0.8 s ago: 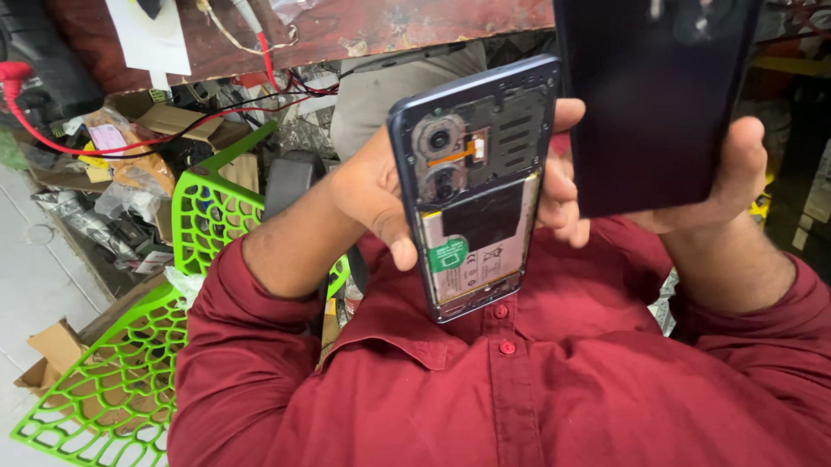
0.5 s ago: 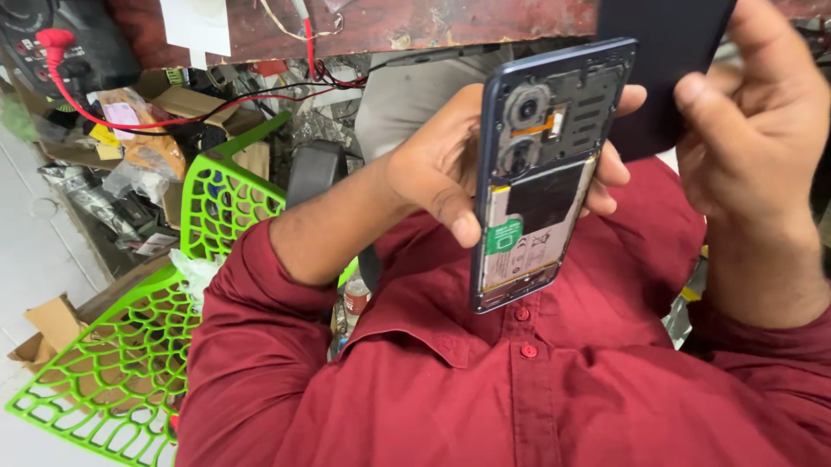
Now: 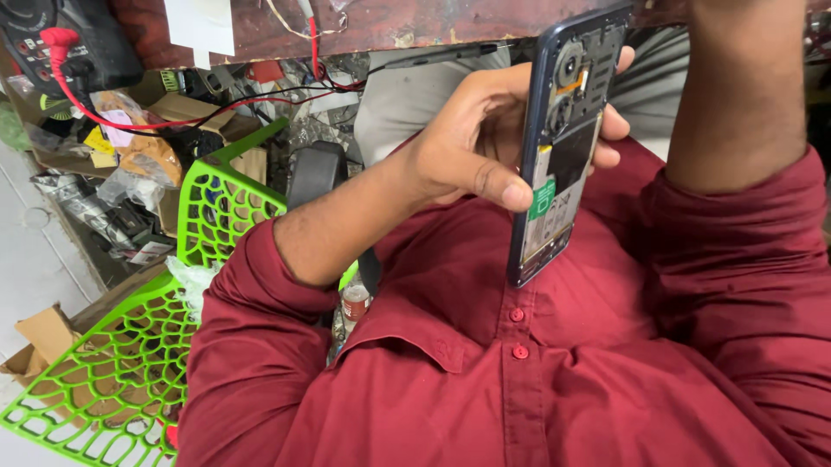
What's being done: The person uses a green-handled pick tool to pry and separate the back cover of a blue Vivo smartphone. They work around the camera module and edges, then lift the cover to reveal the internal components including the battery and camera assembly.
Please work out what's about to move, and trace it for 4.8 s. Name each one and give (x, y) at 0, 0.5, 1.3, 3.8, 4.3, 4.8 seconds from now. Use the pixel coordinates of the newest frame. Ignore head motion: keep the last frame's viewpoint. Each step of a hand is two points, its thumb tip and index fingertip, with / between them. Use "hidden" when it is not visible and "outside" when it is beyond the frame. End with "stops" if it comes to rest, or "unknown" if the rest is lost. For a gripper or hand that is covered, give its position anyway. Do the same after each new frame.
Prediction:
blue smartphone with exposed internals: (566, 145) (567, 137) (567, 163) (514, 116) (536, 55) (554, 56)
left hand: (526, 207)/(604, 77) (531, 189)/(595, 69) (530, 226)/(590, 135) (448, 155)/(571, 42) (538, 141)/outside (469, 26)/(498, 33)

